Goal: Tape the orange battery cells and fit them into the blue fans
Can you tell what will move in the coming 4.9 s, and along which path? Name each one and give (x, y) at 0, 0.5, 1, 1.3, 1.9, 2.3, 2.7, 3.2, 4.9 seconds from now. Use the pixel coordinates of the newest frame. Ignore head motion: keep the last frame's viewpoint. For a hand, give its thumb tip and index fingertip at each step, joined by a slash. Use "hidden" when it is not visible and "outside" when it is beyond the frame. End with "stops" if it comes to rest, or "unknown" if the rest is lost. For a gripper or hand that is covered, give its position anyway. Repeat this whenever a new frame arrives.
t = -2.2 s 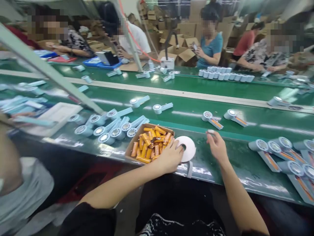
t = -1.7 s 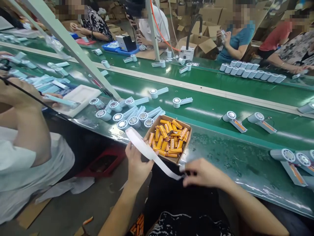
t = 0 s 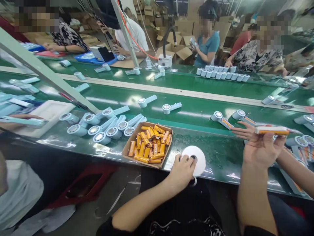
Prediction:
white tape roll: (193, 161) (188, 154) (188, 154) (188, 154) (188, 154) (188, 154) (188, 154) (188, 154) (115, 154)
light blue handheld fan: (171, 108) (176, 106) (179, 111) (181, 111) (185, 114) (188, 114) (190, 114) (191, 114) (200, 115)
orange battery cell: (272, 131) (240, 148) (202, 111) (190, 105) (192, 107) (194, 109) (197, 109) (198, 113) (205, 118)
left hand: (194, 181)/(196, 164) (175, 110)/(175, 108) (176, 112)/(176, 112) (179, 111)/(181, 111) (184, 115)/(187, 116) (185, 118)/(186, 118) (187, 119)/(188, 118) (192, 115)/(192, 115) (133, 161)/(124, 151)
right hand: (265, 132)/(273, 126) (238, 152)/(248, 148) (201, 117)/(205, 112) (188, 108)/(190, 104) (191, 111)/(193, 106) (193, 112)/(195, 107) (195, 114)/(195, 110) (196, 118)/(193, 113) (162, 187)/(162, 179)

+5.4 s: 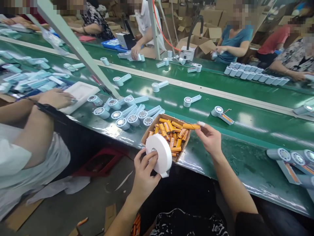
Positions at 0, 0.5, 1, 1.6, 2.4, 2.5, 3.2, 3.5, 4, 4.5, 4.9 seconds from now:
white tape roll: (159, 153) (185, 158) (186, 162) (188, 150) (183, 137) (183, 137) (183, 137) (183, 139) (139, 135) (146, 144) (170, 151)
light blue handheld fan: (191, 100) (191, 100) (191, 100) (191, 100) (208, 111) (208, 111) (210, 109) (213, 110) (248, 110) stops
orange battery cell: (191, 127) (214, 147) (211, 157) (272, 144) (255, 138) (248, 126) (250, 121) (251, 119) (252, 115) stops
orange battery cell: hidden hidden hidden hidden hidden hidden hidden hidden hidden (174, 124) (197, 149)
left hand: (157, 165)/(160, 157) (178, 165)/(187, 160) (177, 168)/(187, 165) (184, 164)/(191, 155) (200, 113)/(201, 112) unknown
right hand: (193, 130)/(194, 125) (211, 156)/(213, 151) (205, 163)/(203, 151) (264, 146)/(276, 140) (243, 148)/(253, 142) (237, 135)/(242, 129) (205, 118)/(206, 117) (212, 115)/(211, 113) (170, 191)/(172, 192) (177, 128)/(174, 123) (194, 152)/(195, 135)

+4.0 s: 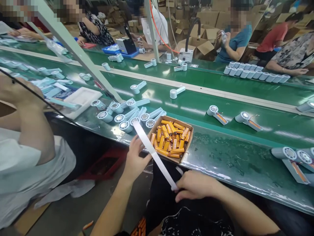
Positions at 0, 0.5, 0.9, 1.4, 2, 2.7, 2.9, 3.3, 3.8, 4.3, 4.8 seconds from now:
white tape roll: (142, 138) (150, 147) (174, 153) (183, 155) (210, 169) (207, 155) stops
light blue handheld fan: (177, 92) (177, 92) (177, 92) (177, 92) (177, 92) (194, 94) (198, 101) (203, 112) (206, 112) (206, 112) (210, 115)
orange battery cell: hidden (175, 126) (204, 153) (207, 151) (281, 135) (263, 152) (255, 143) (244, 125) (219, 107) (212, 114) (218, 116)
left hand: (153, 150)/(151, 140) (153, 159)/(154, 150) (168, 162)/(175, 155) (174, 164)/(184, 158) (203, 177)/(212, 172) (195, 93)/(188, 95) (192, 106)/(192, 103) (195, 111)/(198, 112) (199, 114)/(200, 114) (204, 111)/(204, 111) (206, 108)/(208, 108)
right hand: (174, 193)/(177, 194) (179, 129)/(176, 124) (197, 153)/(198, 136) (199, 155)/(197, 144) (271, 136)/(278, 129) (260, 156)/(263, 154) (249, 151)/(253, 145) (240, 135)/(247, 127) (213, 111)/(213, 108) (208, 117)/(207, 117) (213, 118)/(213, 118)

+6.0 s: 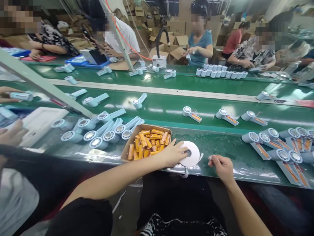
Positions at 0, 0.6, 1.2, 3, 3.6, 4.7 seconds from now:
white tape roll: (188, 153) (106, 160) (134, 167) (186, 153) (186, 153) (176, 150)
light blue handheld fan: (140, 100) (140, 100) (140, 100) (160, 102) (184, 117) (183, 120)
orange battery cell: hidden hidden (147, 150) (233, 141) (190, 114) (188, 123)
left hand: (180, 164)/(186, 158) (127, 170)/(117, 160) (130, 182)/(137, 169) (160, 108)/(160, 106) (183, 114)/(183, 116) (169, 162)/(173, 155)
right hand: (211, 153)/(208, 159) (157, 184)/(158, 185) (149, 153)/(148, 144) (234, 150)/(238, 141) (189, 119)/(187, 116) (182, 168)/(176, 168)

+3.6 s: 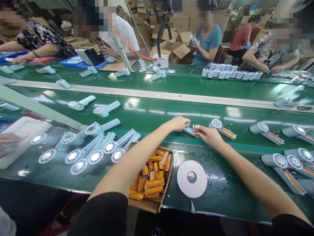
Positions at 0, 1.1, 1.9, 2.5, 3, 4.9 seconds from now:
white tape roll: (192, 178) (179, 180) (116, 213) (100, 207) (133, 194) (151, 173)
light blue handheld fan: (189, 130) (191, 154) stops
light blue handheld fan: (106, 109) (106, 109) (106, 109) (106, 109) (106, 109) (135, 111)
orange battery cell: (197, 130) (199, 160) stops
orange battery cell: hidden hidden hidden hidden (143, 189) (227, 176)
left hand: (188, 125)/(187, 128) (169, 208)/(176, 199) (101, 232)/(100, 231) (110, 230)/(93, 213) (119, 225)/(126, 213) (141, 116)/(139, 113)
right hand: (195, 133)/(193, 129) (188, 218)/(180, 207) outside outside (151, 181)/(147, 173) (225, 178)/(228, 172)

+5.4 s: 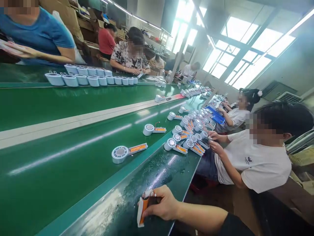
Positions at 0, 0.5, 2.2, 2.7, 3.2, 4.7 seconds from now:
light blue handheld fan: hidden outside (23, 211) outside stops
orange battery cell: (143, 211) (80, 206) hidden (62, 228) stops
right hand: (139, 224)/(141, 209) (93, 204)/(95, 181) (44, 209)/(53, 200) outside unknown

